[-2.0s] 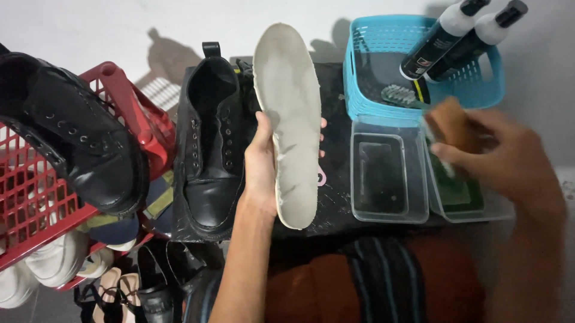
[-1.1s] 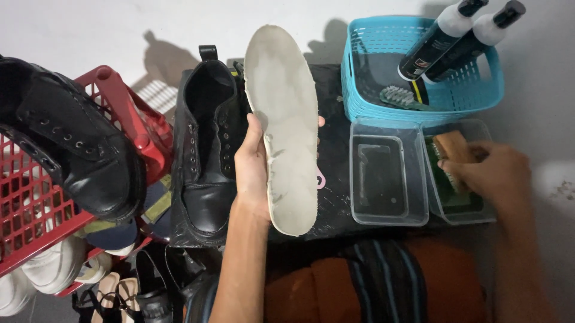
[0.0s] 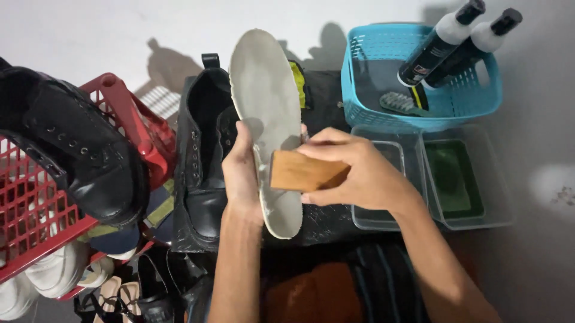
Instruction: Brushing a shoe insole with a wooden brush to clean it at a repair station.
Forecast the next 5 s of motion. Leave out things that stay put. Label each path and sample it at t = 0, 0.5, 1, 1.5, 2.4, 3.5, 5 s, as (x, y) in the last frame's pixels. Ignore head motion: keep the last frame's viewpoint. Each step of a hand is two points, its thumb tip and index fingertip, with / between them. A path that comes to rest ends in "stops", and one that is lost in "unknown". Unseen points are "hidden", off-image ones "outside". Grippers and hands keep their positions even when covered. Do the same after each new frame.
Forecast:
beige shoe insole: (274, 133) (274, 137) (278, 135) (291, 143) (292, 142) (293, 138) (294, 147)
wooden scrubbing brush: (307, 171) (312, 142) (310, 150) (318, 174) (317, 163) (320, 185) (315, 151)
left hand: (242, 118)/(290, 120) (249, 119)/(292, 118) (251, 122)/(290, 123) (270, 129)/(279, 157) (271, 129)/(283, 157) (257, 101)/(311, 109) (269, 112)/(307, 108)
right hand: (303, 195)/(294, 143) (305, 166)/(309, 123) (304, 176)/(301, 135) (315, 199)/(304, 152) (318, 192)/(309, 148) (318, 218)/(298, 164) (309, 180)/(309, 136)

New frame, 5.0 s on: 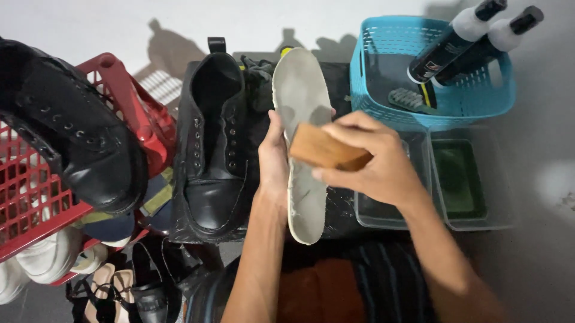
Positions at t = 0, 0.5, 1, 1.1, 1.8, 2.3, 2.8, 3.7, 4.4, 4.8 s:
beige shoe insole: (304, 144) (302, 142) (302, 141) (301, 141) (305, 136) (310, 126) (300, 134) (289, 136) (309, 114) (308, 116)
wooden scrubbing brush: (327, 149) (327, 164) (333, 166) (332, 141) (328, 148) (331, 169) (322, 190) (313, 187) (334, 141) (336, 136)
left hand: (281, 105)/(319, 103) (273, 105)/(316, 104) (272, 102)/(316, 100) (274, 102)/(315, 101) (276, 97)/(317, 97) (282, 88)/(313, 88) (268, 92)/(304, 92) (255, 92)/(296, 97) (288, 94)/(331, 101) (288, 97)/(326, 108)
right hand: (318, 178)/(322, 133) (320, 188)/(318, 139) (322, 190)/(318, 140) (322, 171)/(324, 125) (315, 167)/(327, 126) (318, 193)/(326, 147) (309, 216)/(312, 167) (298, 214)/(300, 165) (317, 158)/(339, 114) (320, 150)/(340, 105)

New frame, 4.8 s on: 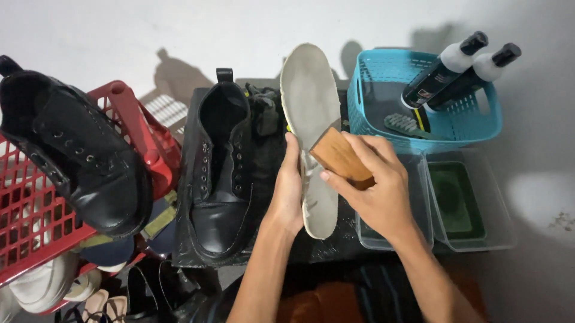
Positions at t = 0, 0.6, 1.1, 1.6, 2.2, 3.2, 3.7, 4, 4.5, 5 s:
beige shoe insole: (315, 140) (303, 131) (303, 139) (300, 135) (300, 135) (294, 129) (304, 134) (306, 136) (298, 128) (309, 135)
wooden scrubbing brush: (342, 159) (328, 195) (361, 179) (338, 187) (328, 204) (330, 208) (331, 176) (331, 184) (327, 164) (333, 141)
left hand: (299, 124)/(332, 133) (277, 125)/(320, 129) (274, 123)/(325, 128) (270, 124)/(318, 131) (270, 123)/(317, 129) (267, 122)/(314, 128) (273, 123)/(324, 133) (277, 127)/(328, 137) (271, 122)/(322, 125) (290, 119)/(330, 126)
right hand: (327, 172)/(346, 131) (316, 224)/(312, 175) (346, 205)/(357, 156) (324, 218)/(325, 169) (315, 224)/(320, 179) (320, 234)/(315, 186) (318, 203)/(324, 163) (318, 206)/(321, 164) (309, 182)/(320, 150) (319, 152)/(341, 117)

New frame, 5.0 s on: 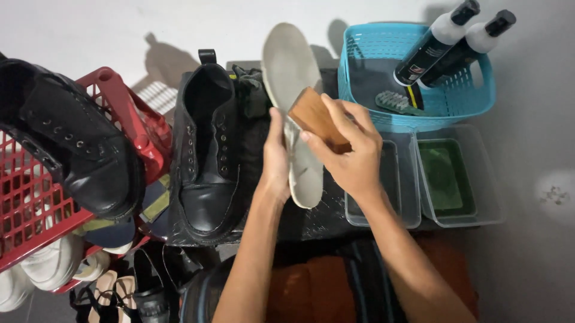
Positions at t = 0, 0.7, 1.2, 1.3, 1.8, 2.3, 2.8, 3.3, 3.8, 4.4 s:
beige shoe insole: (296, 116) (307, 122) (302, 124) (302, 125) (293, 107) (291, 120) (298, 124) (286, 122) (299, 126) (290, 129)
wooden scrubbing brush: (319, 121) (349, 118) (319, 120) (320, 115) (311, 110) (306, 130) (312, 122) (306, 125) (312, 124) (311, 137)
left hand: (275, 100)/(319, 106) (285, 108)/(325, 114) (268, 94)/(310, 91) (272, 93)/(311, 89) (270, 82)/(305, 84) (267, 93)/(311, 98) (271, 98)/(311, 102) (259, 99)/(297, 97) (271, 101)/(311, 111) (268, 93)/(302, 100)
right hand: (306, 133)/(326, 96) (347, 117)/(357, 104) (311, 136)/(316, 107) (311, 132)/(319, 101) (306, 129)/(309, 94) (306, 147)/(302, 108) (303, 137)/(308, 102) (298, 140)/(300, 105) (302, 136)/(304, 103) (304, 153)/(303, 119)

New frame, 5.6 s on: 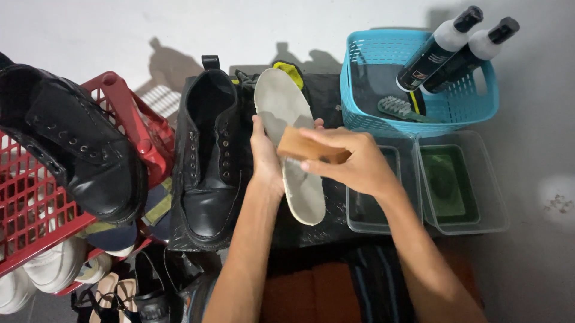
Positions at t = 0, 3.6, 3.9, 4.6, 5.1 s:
beige shoe insole: (291, 145) (292, 134) (288, 131) stops
wooden scrubbing brush: (312, 148) (316, 153) (310, 137) (307, 131) (302, 135)
left hand: (267, 102)/(304, 109) (262, 84)/(288, 99) (260, 82)/(286, 97) (258, 86)/(291, 91) (259, 88)/(303, 97)
right hand: (305, 171)/(302, 134) (314, 184)/(309, 132) (304, 158)/(305, 112) (304, 146)/(304, 109) (298, 147)/(299, 110)

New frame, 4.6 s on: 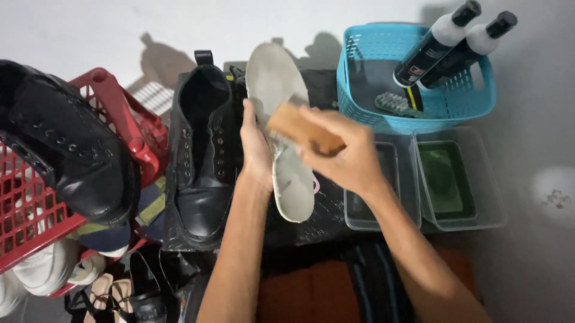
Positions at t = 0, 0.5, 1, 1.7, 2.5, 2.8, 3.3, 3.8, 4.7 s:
wooden scrubbing brush: (305, 130) (300, 134) (301, 132) (310, 125) (294, 129) (293, 131) (295, 137) (303, 134) (299, 138)
left hand: (255, 85)/(287, 90) (256, 87)/(300, 96) (251, 89)/(295, 95) (253, 91)/(289, 96) (250, 84)/(296, 95) (249, 83)/(295, 93) (250, 87)/(295, 96) (256, 89)/(302, 96) (256, 88)/(301, 98)
right hand: (301, 145)/(301, 108) (296, 146)/(296, 109) (298, 152)/(299, 112) (301, 147)/(306, 109) (283, 145)/(291, 109) (286, 147)/(293, 112) (288, 153)/(292, 113) (294, 151)/(299, 114) (289, 155)/(291, 116)

